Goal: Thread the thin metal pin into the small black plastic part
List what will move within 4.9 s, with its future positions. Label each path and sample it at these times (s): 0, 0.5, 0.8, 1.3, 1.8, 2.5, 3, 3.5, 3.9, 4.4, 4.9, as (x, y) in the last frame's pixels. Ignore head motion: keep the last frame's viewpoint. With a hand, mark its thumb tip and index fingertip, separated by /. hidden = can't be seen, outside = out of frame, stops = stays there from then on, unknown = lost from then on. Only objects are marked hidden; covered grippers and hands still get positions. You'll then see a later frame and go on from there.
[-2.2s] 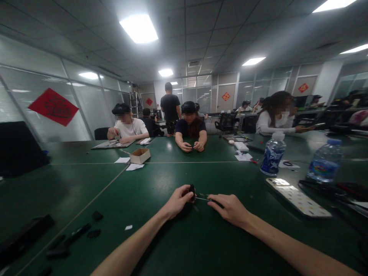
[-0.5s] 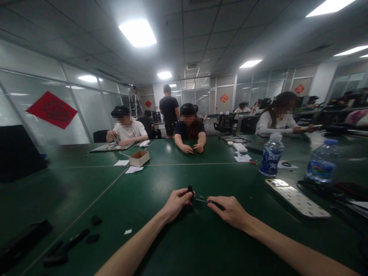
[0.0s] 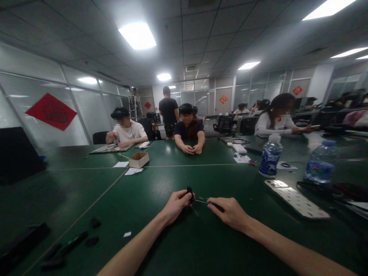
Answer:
thin metal pin tool with black handle: (210, 203) (211, 204) (211, 205) (212, 205) (210, 206) (210, 206) (210, 204) (210, 203) (210, 204) (210, 206) (218, 191)
right hand: (210, 205)/(206, 204) (210, 206)/(206, 203) (210, 207)/(205, 205) (211, 209)/(206, 205) (210, 208)/(205, 203) (209, 207)/(204, 204) (209, 208)/(205, 205) (209, 206)/(205, 204) (209, 207)/(205, 206) (208, 208)/(205, 210) (216, 189)/(212, 191)

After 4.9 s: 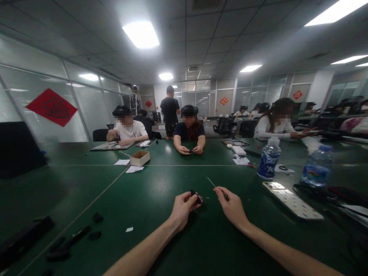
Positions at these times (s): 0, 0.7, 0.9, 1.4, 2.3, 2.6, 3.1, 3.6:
small black plastic part: (195, 197) (189, 191) (189, 189) (189, 191) (188, 189) (186, 189) (183, 190) (181, 197)
thin metal pin tool with black handle: (219, 190) (209, 200) (209, 200) (208, 203) (207, 201) (218, 189) (218, 198) (212, 213)
left hand: (199, 194)/(200, 196) (188, 192)/(190, 187) (190, 192)/(191, 186) (190, 190)/(192, 188) (191, 188)/(193, 190) (188, 187)/(190, 189) (185, 187)/(184, 185) (184, 194)/(185, 194)
right hand: (217, 188)/(213, 190) (207, 200)/(205, 202) (207, 200)/(205, 202) (206, 205)/(203, 204) (204, 202)/(201, 205) (216, 187)/(212, 190) (210, 202)/(217, 207) (211, 220)/(213, 219)

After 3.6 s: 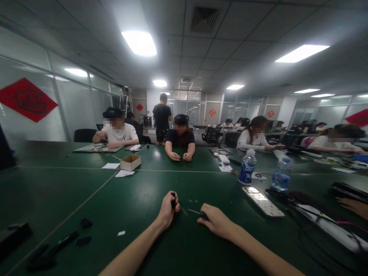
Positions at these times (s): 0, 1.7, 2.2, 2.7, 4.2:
small black plastic part: (173, 200) (65, 273) outside outside outside
thin metal pin tool with black handle: (201, 215) (171, 242) (172, 243) (174, 244) (174, 249)
left hand: (176, 198)/(176, 197) outside unknown
right hand: (199, 221)/(201, 221) (174, 250)/(172, 249) (174, 250)/(173, 250) (177, 252)/(175, 254) (177, 255)/(176, 257)

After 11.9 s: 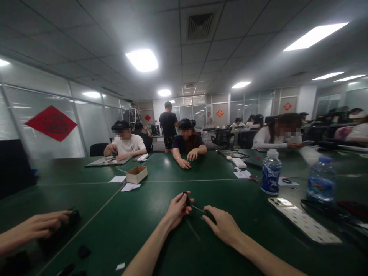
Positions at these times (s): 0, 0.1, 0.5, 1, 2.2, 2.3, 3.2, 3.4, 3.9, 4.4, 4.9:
thin metal pin tool with black handle: (206, 213) (206, 214) (206, 213) (206, 214) (206, 214) (206, 214) (207, 212) (215, 200) (207, 214) stops
left hand: (186, 195)/(189, 193) (186, 195)/(189, 193) (190, 200)/(190, 195) (193, 203)/(193, 204) (191, 200)/(193, 198) (191, 201)/(193, 199) stops
right hand: (205, 217)/(202, 214) (205, 216)/(202, 213) (205, 217)/(202, 212) (206, 218)/(202, 214) (206, 217)/(202, 212) (206, 218)/(202, 213) (207, 211)/(204, 208) (212, 204)/(209, 201) (206, 216)/(202, 212) (206, 215)/(203, 211) (206, 214)/(207, 215)

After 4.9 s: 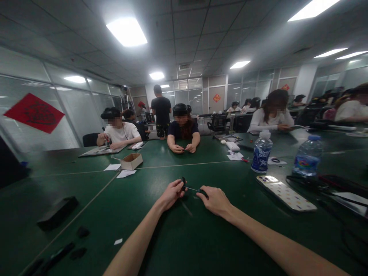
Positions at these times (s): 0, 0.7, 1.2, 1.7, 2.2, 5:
small black plastic part: (183, 184) (181, 185) (182, 185) (184, 186) (183, 185) (195, 197)

